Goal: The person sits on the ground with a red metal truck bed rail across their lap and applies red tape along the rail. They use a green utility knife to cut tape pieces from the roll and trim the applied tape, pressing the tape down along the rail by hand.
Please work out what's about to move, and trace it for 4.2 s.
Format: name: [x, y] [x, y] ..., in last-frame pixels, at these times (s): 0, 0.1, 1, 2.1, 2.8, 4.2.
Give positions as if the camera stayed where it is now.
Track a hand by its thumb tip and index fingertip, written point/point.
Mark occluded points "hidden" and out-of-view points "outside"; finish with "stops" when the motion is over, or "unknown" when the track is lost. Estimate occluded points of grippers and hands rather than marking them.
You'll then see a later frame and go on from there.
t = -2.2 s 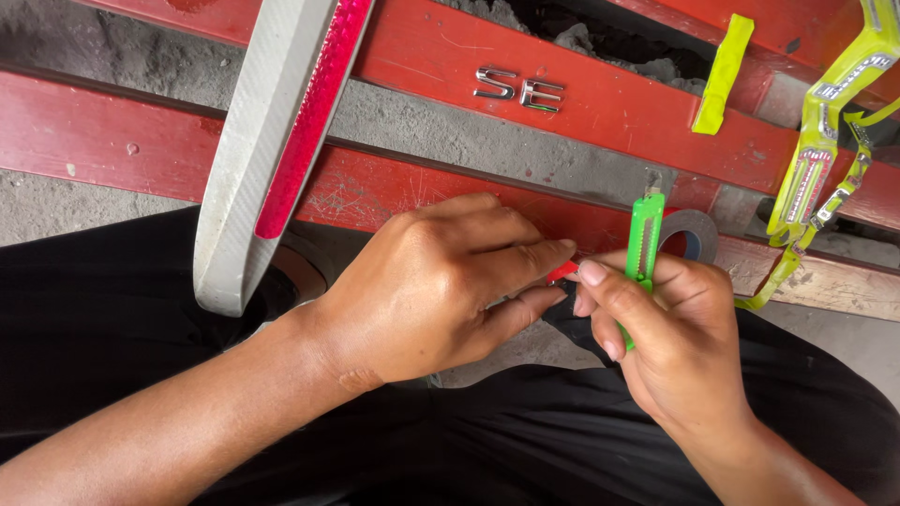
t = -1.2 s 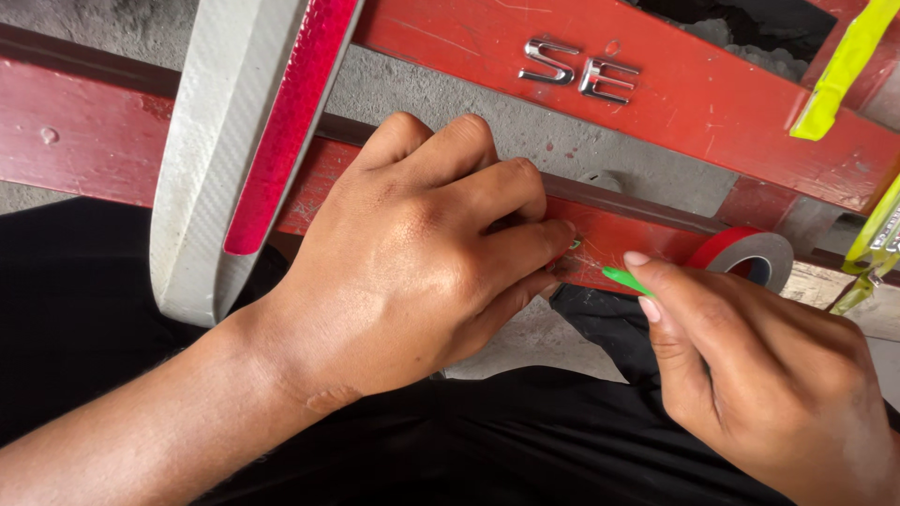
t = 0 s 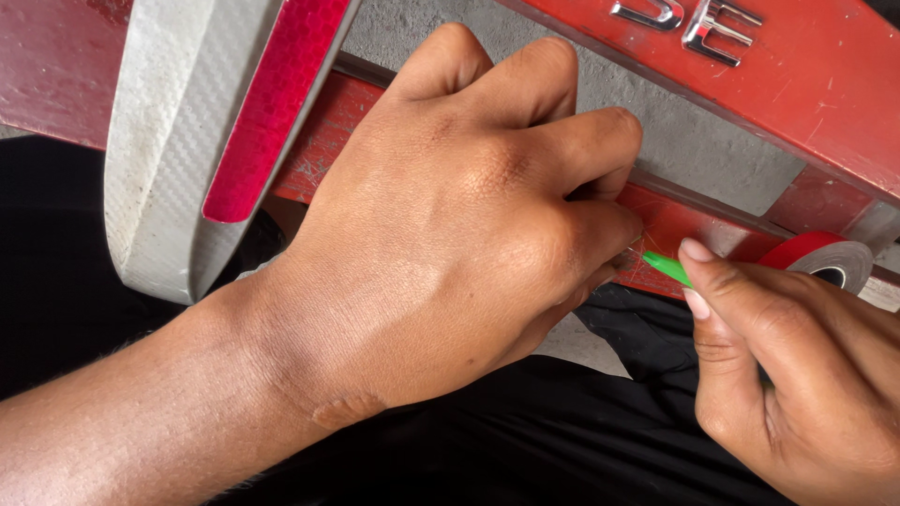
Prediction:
green utility knife: [669, 268] [670, 267] [666, 253] [645, 244] [646, 246] [625, 237]
left hand: [614, 274]/[589, 253] [617, 273]/[594, 256] [616, 266]/[595, 245] [551, 248]/[537, 230] [560, 253]/[539, 232] [572, 242]/[527, 206]
right hand: [705, 284]/[703, 242] [706, 282]/[704, 240] [700, 271]/[694, 229] [696, 256]/[675, 218] [698, 265]/[676, 222] [668, 258]/[657, 220]

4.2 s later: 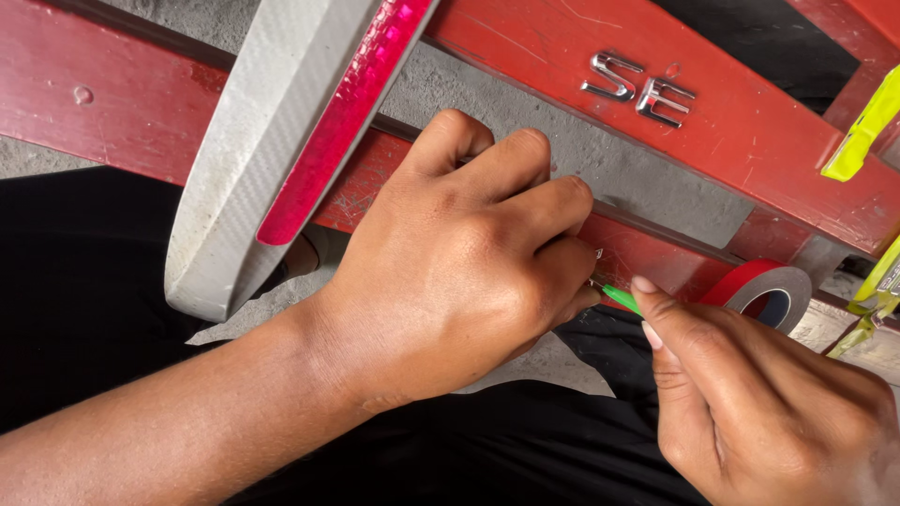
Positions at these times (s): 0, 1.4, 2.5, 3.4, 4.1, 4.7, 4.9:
green utility knife: [623, 298] [632, 305] stops
left hand: [578, 306]/[542, 277] [580, 299]/[567, 281] [578, 301]/[577, 275] [580, 296]/[583, 270] [581, 300]/[581, 281] [577, 302]/[568, 285] [578, 304]/[566, 287]
right hand: [660, 318]/[650, 285] [680, 313]/[660, 278] [686, 315]/[666, 283] [694, 318]/[663, 284] [686, 319]/[666, 287] stops

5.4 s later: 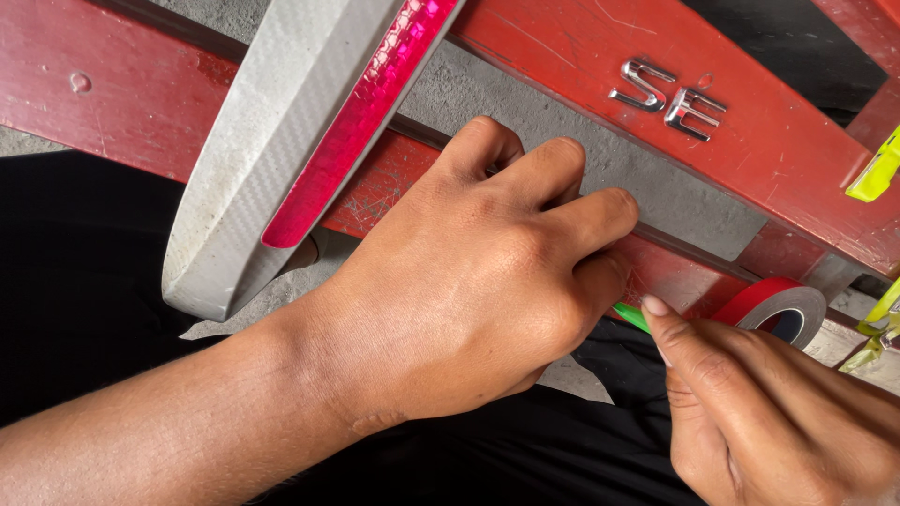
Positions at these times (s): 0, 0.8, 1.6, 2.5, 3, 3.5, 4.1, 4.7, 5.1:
green utility knife: [633, 316] [636, 326] [645, 330] [668, 343] [644, 338] stops
left hand: [577, 309]/[570, 288] [570, 327]/[583, 296] [589, 327]/[583, 302] [612, 354]/[582, 321] [617, 338]/[575, 314] [618, 342]/[612, 330] [625, 348]/[599, 329] [616, 349]/[599, 329] [610, 346]/[605, 332]
right hand: [680, 325]/[663, 294] [697, 349]/[667, 307] [710, 358]/[685, 319] [730, 358]/[710, 327] [713, 358]/[675, 315] [727, 361]/[689, 325] [730, 366]/[687, 323] [704, 359]/[678, 322] [713, 359]/[676, 317]

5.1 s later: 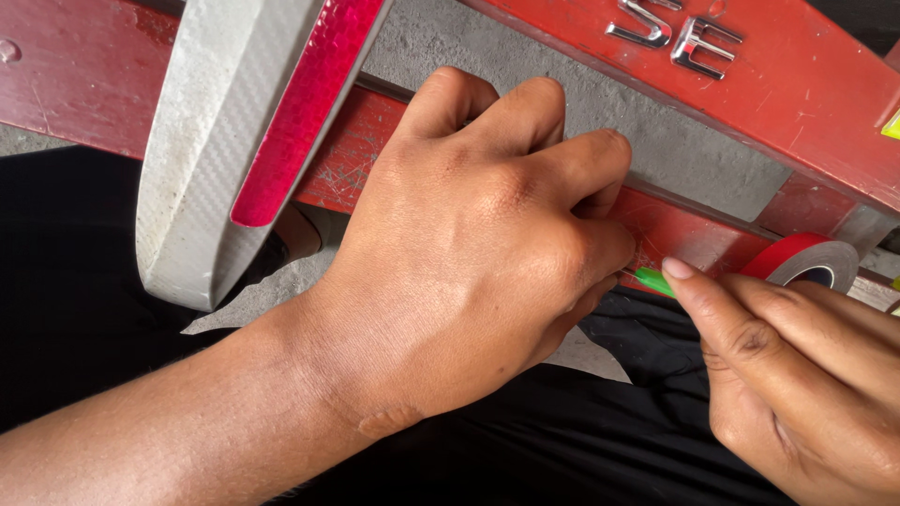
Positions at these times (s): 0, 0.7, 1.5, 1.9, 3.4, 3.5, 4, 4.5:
green utility knife: [655, 282] [657, 280] [662, 286] [660, 285] [648, 281] [649, 282] [715, 288] outside
small chrome emblem letter with red tape backing: hidden hidden [635, 258] hidden [630, 269] [631, 269] [631, 279] outside
left hand: [611, 282]/[605, 269] [600, 275]/[583, 271] [603, 279]/[578, 273] [585, 268]/[574, 259] [598, 284]/[570, 282] [607, 287]/[579, 285] [597, 300]/[581, 287] outside/[871, 450]
right hand: [727, 300]/[684, 254] [727, 292]/[688, 253] [735, 309]/[696, 265] [735, 302]/[686, 259] [753, 331]/[682, 265] [751, 327]/[683, 263] [792, 342]/[739, 261] outside/[865, 344]

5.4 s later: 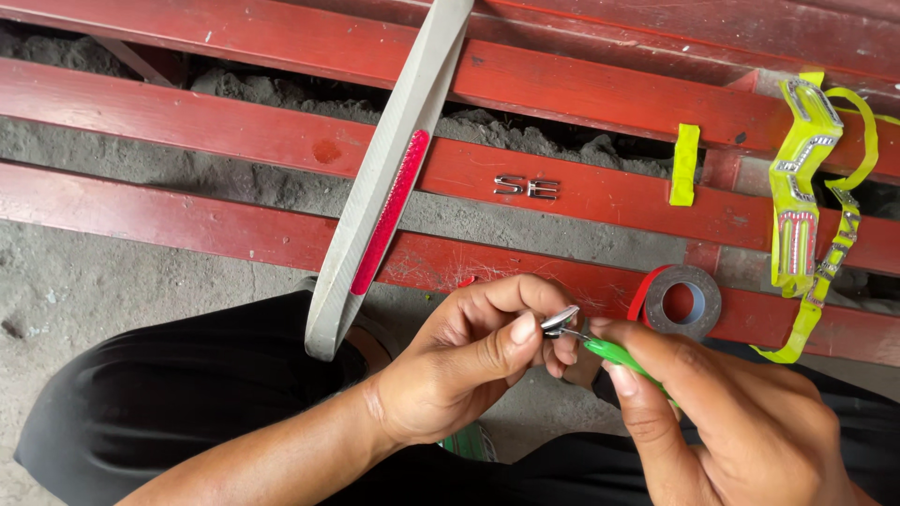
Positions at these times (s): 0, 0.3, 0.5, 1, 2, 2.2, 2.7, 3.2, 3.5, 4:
green utility knife: [626, 361] [612, 350] [610, 350] hidden hidden hidden hidden hidden hidden hidden
small chrome emblem letter with red tape backing: [558, 322] [554, 310] [552, 311] [588, 335] [594, 345] [585, 348] [564, 322] [595, 336] [598, 335] [552, 318]
left hand: [526, 321]/[562, 329] [529, 323]/[553, 315] [529, 327]/[552, 316] [542, 371]/[523, 335] [519, 380]/[506, 346] [489, 380]/[476, 340] [472, 364]/[473, 320] [483, 365]/[480, 337] [491, 365]/[488, 338] [451, 356]/[454, 312]
right hand: [619, 363]/[612, 323] [607, 359]/[602, 307] [609, 363]/[604, 313] [603, 359]/[591, 324] [610, 352]/[575, 328] [629, 349]/[601, 318] [612, 296]/[609, 280] [625, 351]/[591, 341] [612, 359]/[584, 340] [598, 314]/[595, 294]

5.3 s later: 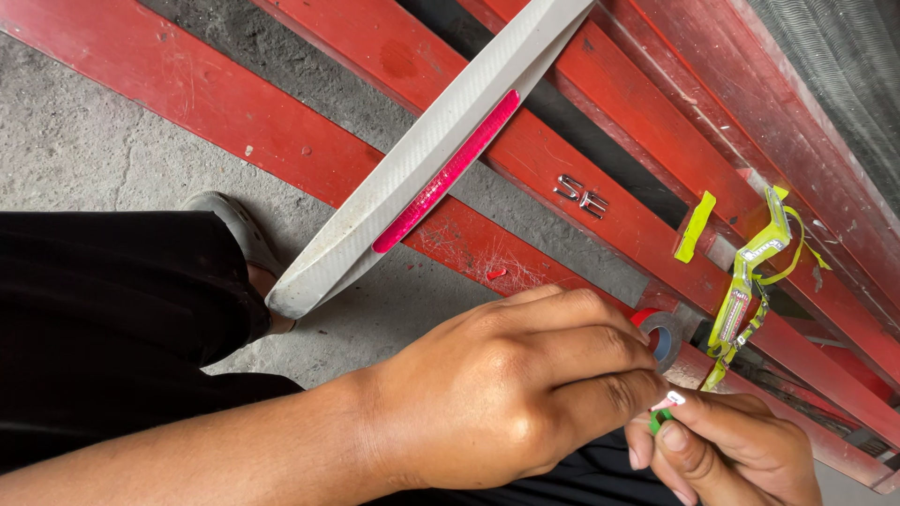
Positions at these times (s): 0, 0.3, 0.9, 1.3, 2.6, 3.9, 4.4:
green utility knife: [658, 419] [660, 443] [641, 416] [635, 405] hidden hidden [661, 484]
small chrome emblem letter with red tape backing: [668, 402] [661, 432] [645, 396] [634, 372] [648, 482] [630, 472] [647, 484]
left hand: [605, 426]/[651, 389] [600, 450]/[660, 420] [597, 429]/[630, 391] [584, 408]/[608, 370] [566, 490]/[639, 483] [597, 475]/[696, 469] [611, 482]/[689, 481]
right hand: [669, 432]/[639, 396] [670, 441]/[625, 423] [658, 424]/[616, 390] [652, 412]/[612, 388] [674, 472]/outside [669, 468]/[634, 495] [684, 482]/outside

